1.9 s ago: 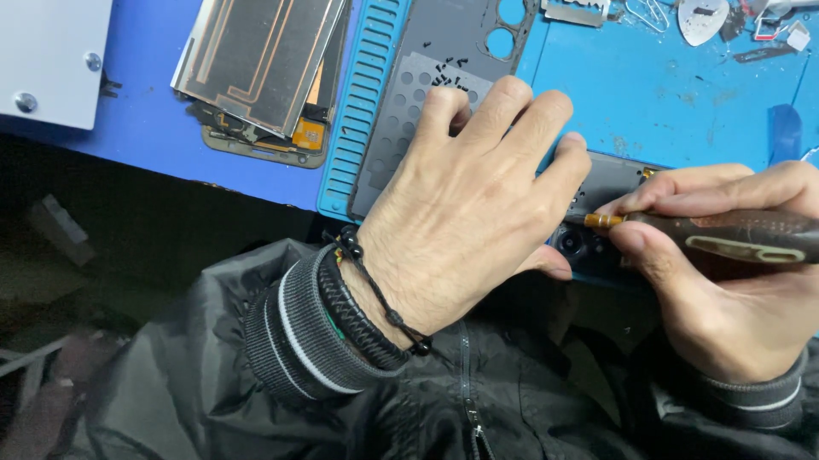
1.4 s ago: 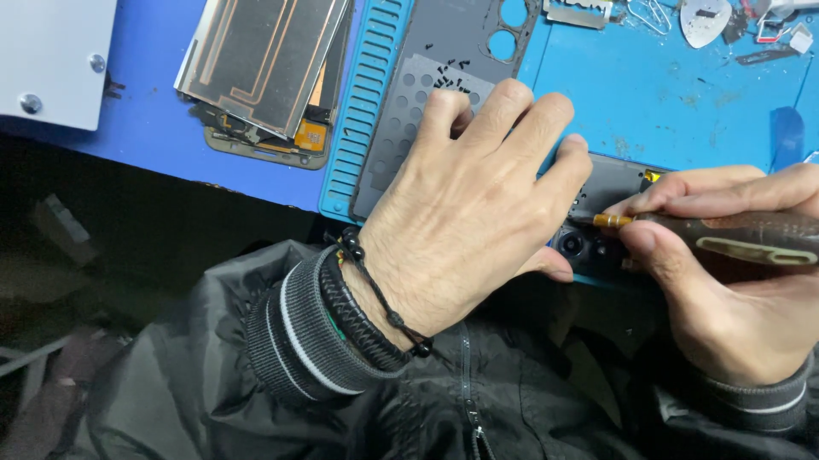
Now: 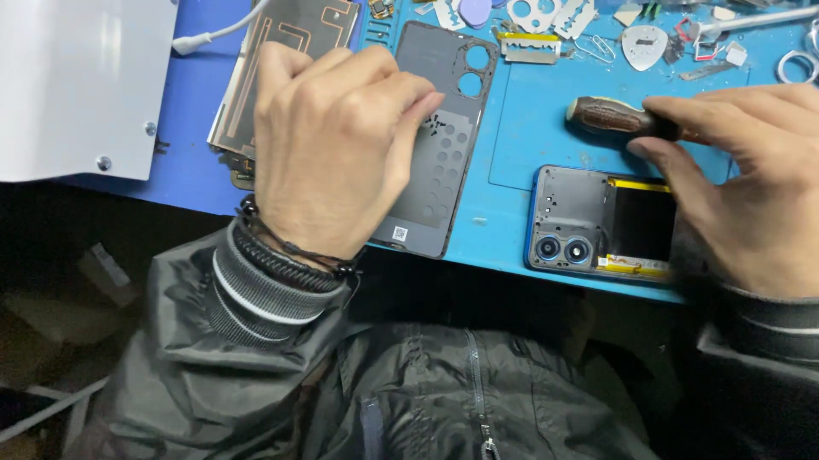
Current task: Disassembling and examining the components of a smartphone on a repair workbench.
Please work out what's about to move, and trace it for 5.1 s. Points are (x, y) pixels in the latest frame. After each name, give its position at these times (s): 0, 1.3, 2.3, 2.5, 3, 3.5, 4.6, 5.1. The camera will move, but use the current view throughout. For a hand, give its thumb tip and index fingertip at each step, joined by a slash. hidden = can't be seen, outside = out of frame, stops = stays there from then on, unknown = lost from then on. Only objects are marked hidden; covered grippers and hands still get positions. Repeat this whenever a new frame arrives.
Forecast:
slim dark metal precision screwdriver: hidden (744, 274) (637, 288) (629, 283) hidden hidden (625, 237) (624, 243)
left hand: (428, 94)/(419, 97) (521, 312)/(541, 203) (554, 293)/(550, 186) (550, 275)/(581, 193) (576, 272)/(614, 190) (626, 283)/(618, 257) (513, 277)/(534, 228) (521, 249)/(522, 228)
right hand: (651, 151)/(660, 101) outside/(789, 256) (635, 307)/(735, 292) (589, 310)/(684, 307) (595, 289)/(681, 282) (629, 274)/(682, 258) (647, 227)/(696, 192) (685, 245)/(716, 178)

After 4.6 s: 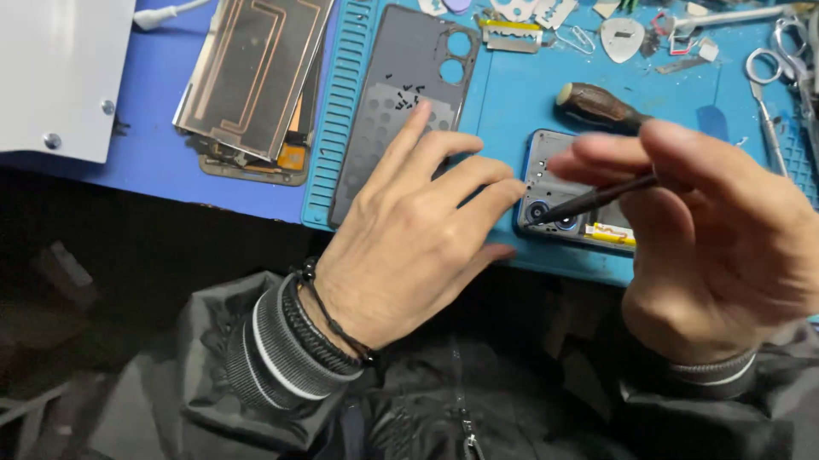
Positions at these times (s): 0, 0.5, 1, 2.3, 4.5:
left hand: (497, 247)/(516, 194) (505, 221)/(505, 198) (495, 202)/(487, 220) (502, 207)/(496, 220) (539, 219)/(531, 228)
right hand: (625, 188)/(669, 144) (661, 201)/(687, 132) (667, 191)/(689, 140) (645, 168)/(650, 123) unknown

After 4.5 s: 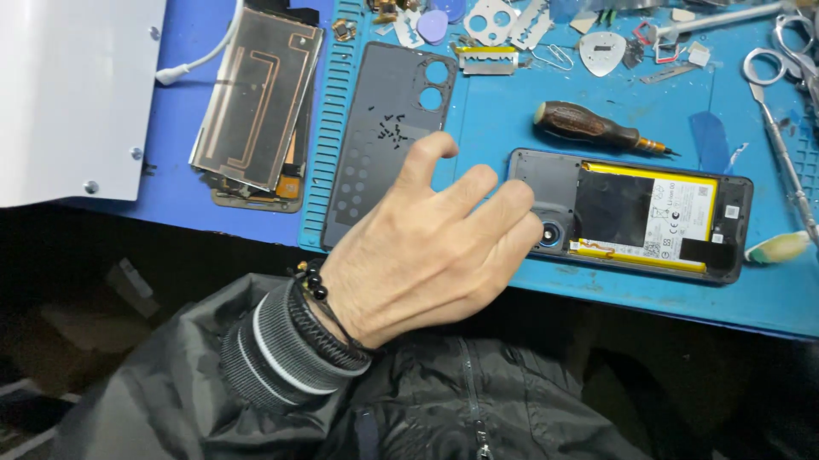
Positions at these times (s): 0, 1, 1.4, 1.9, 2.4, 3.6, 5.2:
brown-handled screwdriver: (599, 129) (599, 129) (599, 129) outside outside outside hidden
left hand: (509, 211)/(501, 221) (404, 109)/(387, 100) (515, 228)/(533, 136) (673, 320)/(713, 263) (624, 265)/(655, 230) (605, 251)/(624, 247) (654, 235)/(678, 218)

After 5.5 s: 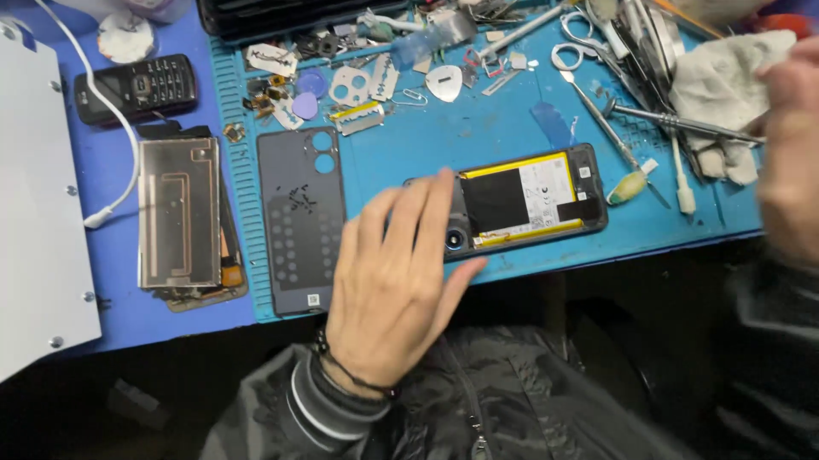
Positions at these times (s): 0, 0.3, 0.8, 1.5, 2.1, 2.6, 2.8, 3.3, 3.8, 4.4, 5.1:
blue smartphone with exposed battery: (509, 204) (521, 206) (522, 209) (467, 229) (450, 238) (437, 232) (438, 228) (433, 230) (434, 233) (439, 233) (446, 234)
silver metal scalpel: (612, 134) (612, 134) (612, 134) (612, 134) (612, 134) (654, 122) (669, 146) (719, 229) (689, 227) (693, 223) (701, 228)
left hand: (476, 260)/(443, 169) (501, 269)/(476, 166) (524, 277)/(420, 168) (472, 304)/(497, 194) (422, 262)/(387, 234) (368, 227)/(374, 221) (362, 220)/(368, 212) (354, 222)/(355, 209) (362, 218)/(362, 209) (374, 220)/(371, 210) (378, 220)/(381, 216)
right hand: (792, 91)/(752, 70) (676, 184)/(703, 165) (591, 220)/(602, 197) (550, 309)/(617, 215) (664, 170)/(665, 141) (666, 161)/(684, 154) (698, 185)/(676, 174) (634, 230)/(680, 216) (599, 240)/(623, 218) (610, 241)/(635, 210) (612, 242)/(634, 220)

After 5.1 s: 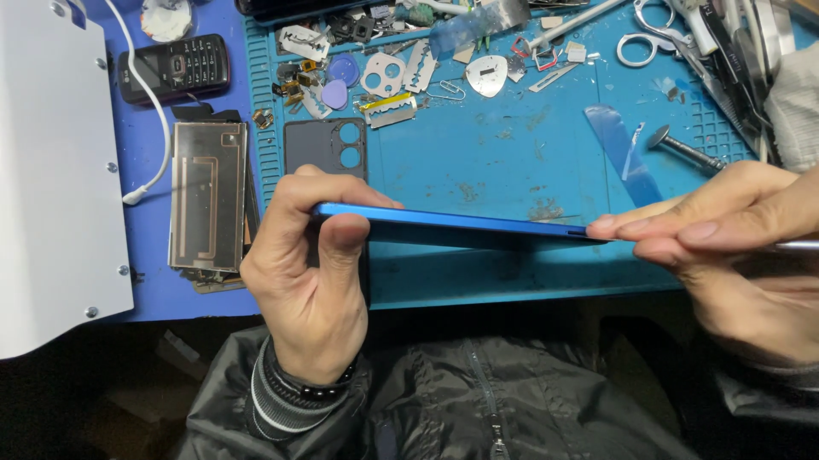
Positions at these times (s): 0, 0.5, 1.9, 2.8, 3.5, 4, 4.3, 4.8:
silver metal scalpel: (778, 245) (775, 231) (774, 258) (746, 299) (771, 282) (786, 303) (817, 303) (818, 321)
left hand: (363, 216)/(377, 207) (368, 218)/(376, 205) (366, 213)/(377, 209) (381, 205)/(387, 205) (342, 204)/(360, 208) (356, 202)/(374, 203) (357, 192)/(374, 201) (359, 200)/(372, 205)
right hand: (657, 250)/(688, 229) (710, 261)/(667, 235) (635, 258)/(659, 244) (642, 268)/(605, 257) (620, 271)/(656, 249) (613, 253)/(667, 227) (611, 262)/(661, 238) (616, 270)/(674, 237)

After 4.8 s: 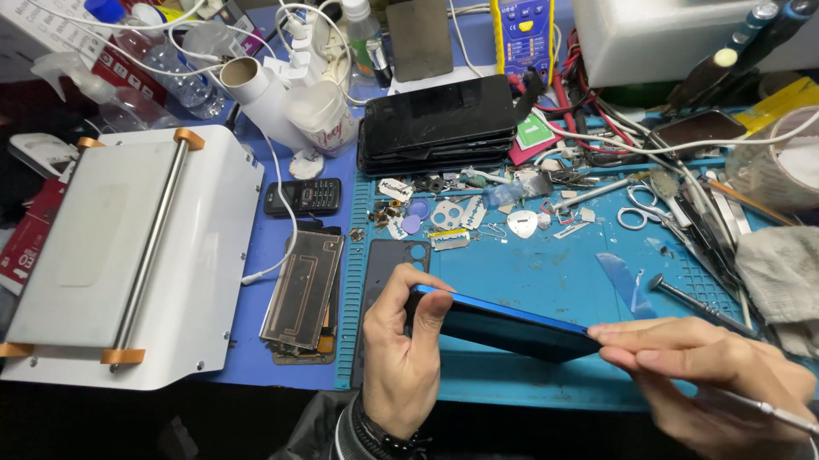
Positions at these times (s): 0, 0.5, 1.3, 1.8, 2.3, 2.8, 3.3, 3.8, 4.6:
blue smartphone with exposed battery: (505, 325) (502, 323) (494, 322) (510, 324) (505, 336) (504, 353) (499, 370) (510, 374) (512, 337)
silver metal scalpel: (752, 404) (739, 398) (729, 451) outside (766, 248) hidden hidden hidden hidden
light purple plastic pry pick: (411, 224) (411, 224) (411, 224) (411, 224) (411, 224) (411, 224) hidden hidden (635, 309)
left hand: (447, 291)/(451, 298) (453, 296)/(453, 301) (460, 303)/(458, 308) (473, 319)/(466, 319) (463, 345)/(458, 334) (492, 383)/(466, 361) (481, 392)/(465, 380) (487, 402)/(474, 384) (466, 325)/(462, 323)
right hand: (622, 376)/(651, 342) (633, 381)/(652, 371) (628, 399)/(606, 373) (562, 396)/(588, 397) (745, 310)/(760, 263) (632, 265)/(626, 227) (432, 226)/(418, 218) (438, 222)/(429, 209) (651, 328)/(634, 295)

